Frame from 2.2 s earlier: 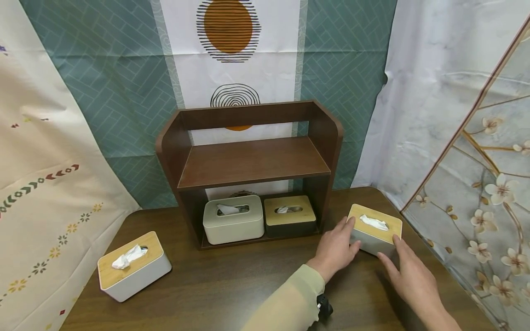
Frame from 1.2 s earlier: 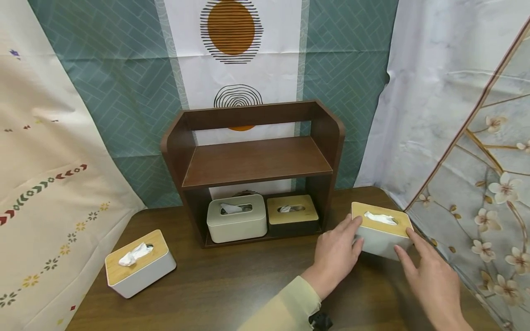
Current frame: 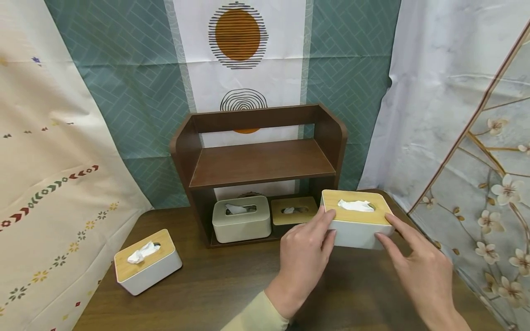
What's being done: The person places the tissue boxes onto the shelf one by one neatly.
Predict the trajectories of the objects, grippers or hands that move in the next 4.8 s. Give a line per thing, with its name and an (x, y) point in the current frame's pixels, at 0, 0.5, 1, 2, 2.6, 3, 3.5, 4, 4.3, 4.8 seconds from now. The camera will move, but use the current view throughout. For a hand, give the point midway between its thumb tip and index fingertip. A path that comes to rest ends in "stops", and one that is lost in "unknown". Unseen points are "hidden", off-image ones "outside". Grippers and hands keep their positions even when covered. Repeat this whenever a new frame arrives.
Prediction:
white tissue box with wooden lid: (356, 218) (341, 203) (314, 178) (298, 152) stops
left hand: (334, 222) (316, 210) (289, 187) (277, 154) (277, 151) (273, 160) (275, 169) stops
right hand: (383, 227) (367, 212) (340, 186) (319, 149) (317, 147) (323, 157) (323, 163) stops

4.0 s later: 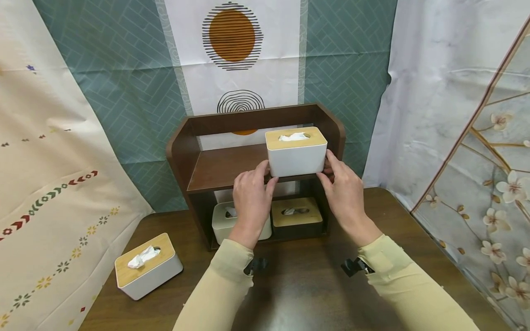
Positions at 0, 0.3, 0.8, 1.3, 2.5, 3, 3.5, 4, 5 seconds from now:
left hand: (271, 170) (271, 170) (270, 170) (267, 181) (207, 221) (176, 234) (157, 242) (139, 253) (122, 270)
right hand: (320, 163) (320, 163) (321, 166) (311, 180) (240, 226) (212, 238) (197, 242) (182, 250) (164, 264)

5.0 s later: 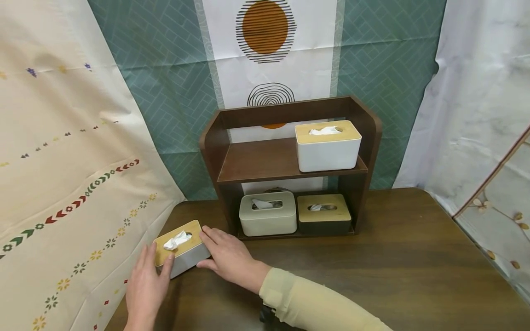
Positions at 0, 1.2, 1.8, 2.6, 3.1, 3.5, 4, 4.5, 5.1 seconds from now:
white tissue box with wooden lid: (181, 248) (180, 246) (180, 247) (173, 244) (174, 251) (171, 264) (165, 282) (177, 273) (218, 231)
left hand: (159, 251) (163, 257) (163, 258) (160, 250) (164, 248) (170, 248) (177, 247) (188, 240) (209, 223)
right hand: (195, 249) (192, 253) (191, 253) (193, 243) (200, 241) (207, 240) (216, 237) (231, 231) (253, 217)

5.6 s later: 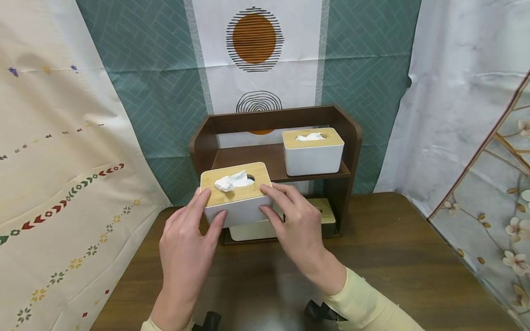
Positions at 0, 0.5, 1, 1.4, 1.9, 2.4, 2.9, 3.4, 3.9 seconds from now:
white tissue box with wooden lid: (236, 194) (243, 179) (242, 167) (244, 163) (244, 162) stops
left hand: (214, 203) (222, 184) (222, 169) (224, 163) (224, 160) (220, 167) (221, 183) stops
right hand: (257, 200) (261, 183) (260, 169) (259, 163) (258, 161) (265, 164) (267, 174) stops

